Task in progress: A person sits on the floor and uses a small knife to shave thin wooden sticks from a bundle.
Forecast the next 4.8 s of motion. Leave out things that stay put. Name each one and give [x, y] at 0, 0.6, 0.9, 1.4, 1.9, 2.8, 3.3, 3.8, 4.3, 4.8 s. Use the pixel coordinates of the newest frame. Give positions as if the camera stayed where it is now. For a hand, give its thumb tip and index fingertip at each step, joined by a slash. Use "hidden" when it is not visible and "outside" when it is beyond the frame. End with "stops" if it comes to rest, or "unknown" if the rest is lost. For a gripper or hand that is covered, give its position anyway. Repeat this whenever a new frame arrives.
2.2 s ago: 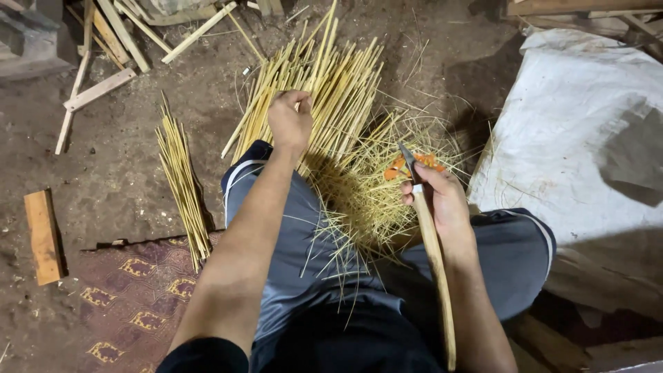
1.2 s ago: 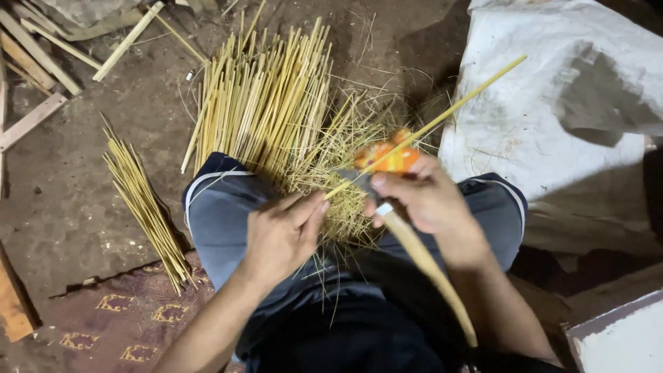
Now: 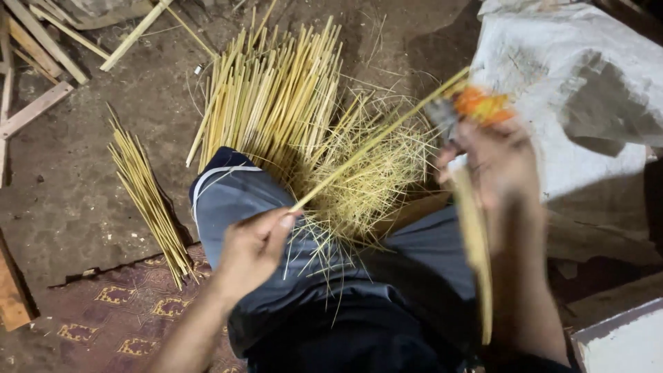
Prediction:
knife with long wooden handle: [471, 220] [426, 249] [413, 266] [441, 242] [479, 221] [461, 217] [418, 241] [421, 259] [466, 226] [480, 218]
thin bamboo stick: [368, 148] [409, 146] [420, 137] [404, 155] [380, 166] [358, 164] [310, 190] [406, 151] [362, 154] [371, 156]
left hand: [289, 219]/[301, 214] [319, 217]/[329, 211] [325, 216]/[340, 218] [313, 224]/[325, 230] [274, 228]/[284, 227] [260, 226]/[266, 220] [359, 181]/[363, 165] [326, 203]/[335, 200] [297, 205]/[300, 201] [295, 205]/[298, 204]
right hand: [459, 125]/[455, 115] [389, 178]/[379, 166] [370, 197]/[357, 184] [406, 171]/[396, 159] [484, 128]/[473, 130] [434, 128]/[435, 122] [390, 161]/[382, 144] [385, 177]/[378, 164] [451, 132]/[445, 128] [470, 127]/[465, 120]

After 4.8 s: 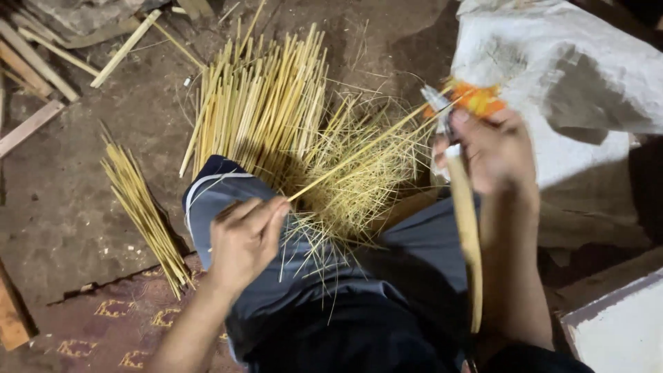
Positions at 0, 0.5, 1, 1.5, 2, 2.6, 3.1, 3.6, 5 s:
knife with long wooden handle: [465, 207] [459, 214] [443, 222] [427, 229] [415, 240] [432, 227] [413, 244] [433, 225] [435, 235]
thin bamboo stick: [357, 153] [365, 159] [363, 162] [362, 162] [367, 160] [364, 157] [221, 166] [401, 133] [346, 179]
left hand: [285, 206]/[289, 205] [289, 207]/[292, 201] [288, 205]/[293, 207] [285, 206]/[288, 201] [292, 202]/[294, 199] [289, 201]/[291, 198] [297, 151]/[294, 140] [301, 198]/[305, 191] [315, 202]/[321, 195]
right hand: [449, 119]/[444, 113] [450, 120]/[449, 110] [418, 143]/[410, 126] [395, 149]/[392, 137] [379, 162]/[372, 151] [401, 147]/[398, 138] [377, 164]/[373, 157] [402, 144]/[397, 134] [409, 155]/[399, 133]

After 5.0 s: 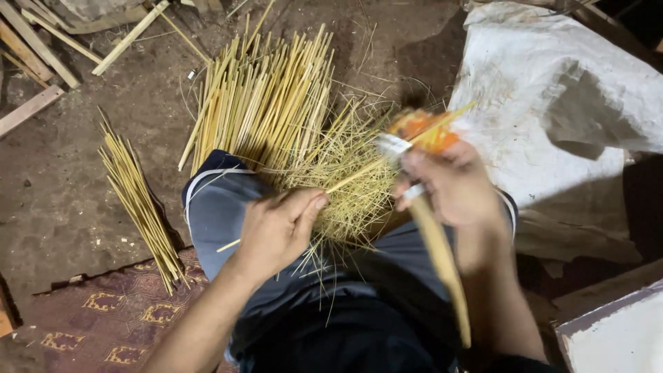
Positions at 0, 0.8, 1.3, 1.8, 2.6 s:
knife with long wooden handle: [435, 236] [474, 210] [447, 221] [457, 214] [466, 193]
thin bamboo stick: [347, 178] [310, 186] [323, 183] [326, 178] [284, 170]
left hand: [315, 200]/[321, 194] [285, 201]/[292, 194] [288, 202]/[296, 196] [286, 199]/[291, 198] [225, 223]/[227, 220]
right hand: [411, 156]/[402, 134] [465, 118]/[454, 105] [434, 133]/[431, 123] [441, 134]/[440, 123] [465, 96]/[460, 91]

